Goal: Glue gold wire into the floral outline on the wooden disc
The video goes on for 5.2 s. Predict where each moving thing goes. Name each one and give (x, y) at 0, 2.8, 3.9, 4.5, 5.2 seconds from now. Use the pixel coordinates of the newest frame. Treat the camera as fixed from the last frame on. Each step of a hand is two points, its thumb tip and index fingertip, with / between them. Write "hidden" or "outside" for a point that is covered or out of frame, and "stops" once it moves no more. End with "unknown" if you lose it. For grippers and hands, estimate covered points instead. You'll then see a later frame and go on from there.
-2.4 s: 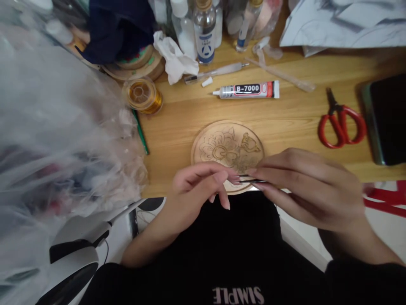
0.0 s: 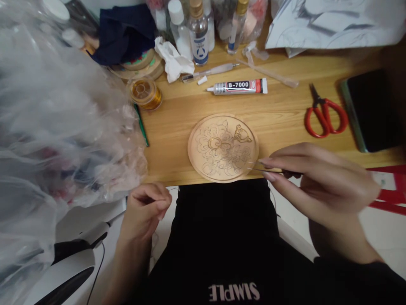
black metal tweezers: (276, 170) (269, 113) (228, 134) stops
right hand: (265, 173)/(263, 162) (265, 116)/(267, 110) (230, 136)/(225, 132) (229, 132)/(227, 137) (232, 131)/(227, 135)

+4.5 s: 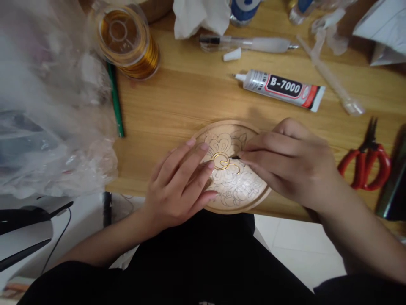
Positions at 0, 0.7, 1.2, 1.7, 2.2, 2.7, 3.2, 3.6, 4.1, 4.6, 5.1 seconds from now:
black metal tweezers: (241, 158) (242, 158) (241, 157) (240, 158) (244, 160) (228, 165) (220, 162) (221, 161) (262, 156) (251, 205) (248, 201)
left hand: (215, 192)/(214, 165) (210, 190)/(212, 166) (210, 187)/(213, 166) (209, 185)/(212, 167) (209, 186)/(212, 168) (201, 183)/(207, 173) (203, 183)/(207, 174) (205, 183)/(208, 173) (211, 186)/(212, 164) (211, 184)/(213, 162) (210, 185)/(213, 160)
right hand: (245, 156)/(240, 161) (250, 155)/(240, 156) (252, 152)/(242, 158) (244, 158)/(240, 161) (243, 164)/(240, 160) (227, 169)/(221, 163) (225, 163)/(220, 167) (227, 164)/(219, 161) (246, 151)/(239, 150) (239, 179)/(230, 159) (238, 176)/(229, 157)

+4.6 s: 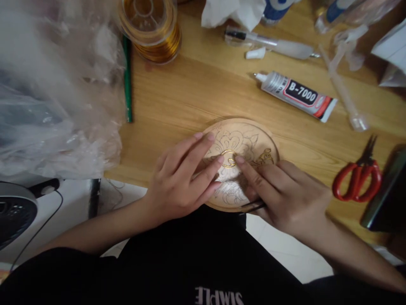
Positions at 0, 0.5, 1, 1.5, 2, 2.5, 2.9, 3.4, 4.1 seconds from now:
black metal tweezers: (255, 205) (252, 201) (249, 195) (247, 194) (255, 195) (303, 155) (301, 156) (296, 150) (282, 150)
left hand: (216, 181)/(221, 159) (214, 182)/(221, 157) (220, 187)/(224, 154) (216, 180)/(225, 154) (214, 179)/(224, 158) (232, 207)/(241, 164) (237, 212)/(247, 169) (236, 216)/(255, 172) (242, 217)/(254, 162)
right hand: (244, 179)/(239, 158) (243, 176)/(238, 156) (243, 173)/(235, 152) (238, 171)/(232, 152) (248, 172)/(239, 155) (286, 150)/(273, 140) (287, 152)/(274, 140) (284, 148)/(272, 138) (278, 147)/(265, 139)

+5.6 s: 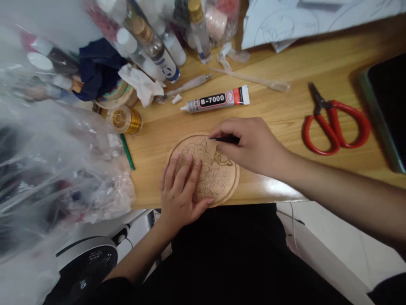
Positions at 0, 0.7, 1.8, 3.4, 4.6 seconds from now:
black metal tweezers: (227, 139) (216, 172) (254, 109) (284, 85) (276, 100)
round wooden disc with floral outline: (203, 169) (203, 169) (203, 169) (195, 182) (202, 136)
left hand: (213, 201)/(200, 161) (194, 204)/(192, 174) (209, 202)/(193, 170) (157, 180)/(153, 163) (175, 151)/(176, 130)
right hand: (218, 142)/(208, 141) (211, 167)/(200, 165) (222, 111)/(215, 110) (259, 74)/(247, 97) (248, 84)/(246, 109)

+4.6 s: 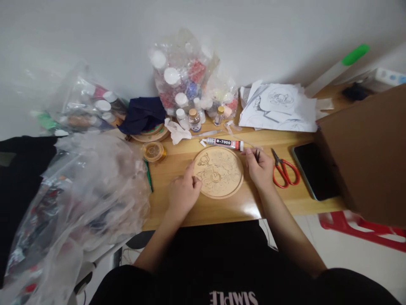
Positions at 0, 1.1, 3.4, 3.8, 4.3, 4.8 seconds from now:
black metal tweezers: (257, 155) (257, 179) stops
round wooden disc with floral outline: (218, 172) (217, 179) stops
clear spool of gold wire: (154, 152) (154, 152) (154, 152) (156, 151) (165, 152) (227, 155)
left hand: (193, 179)/(192, 163) (191, 186)/(192, 166) (181, 172)/(179, 172) (164, 150)/(155, 143) (178, 155)/(164, 137) (251, 166)/(230, 131)
right hand: (246, 149)/(243, 158) (232, 144)/(227, 141) (200, 204)/(204, 210) (234, 150)/(223, 152) (238, 152)/(228, 153) (260, 137)/(217, 140)

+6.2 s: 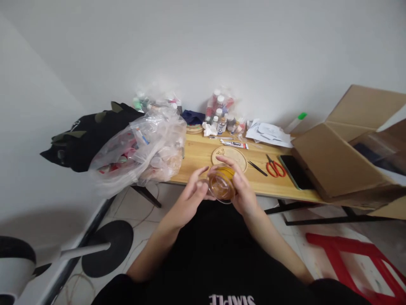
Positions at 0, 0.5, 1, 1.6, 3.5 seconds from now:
clear spool of gold wire: (221, 183) (217, 200) (194, 179) (190, 172) (201, 148)
left hand: (205, 184)/(207, 170) (206, 186)/(219, 187) (184, 169)/(198, 173) (180, 163)/(188, 164) (199, 140)/(197, 142)
right hand: (232, 173)/(217, 159) (215, 202)/(221, 170) (248, 181)/(251, 177) (314, 192)/(320, 182) unknown

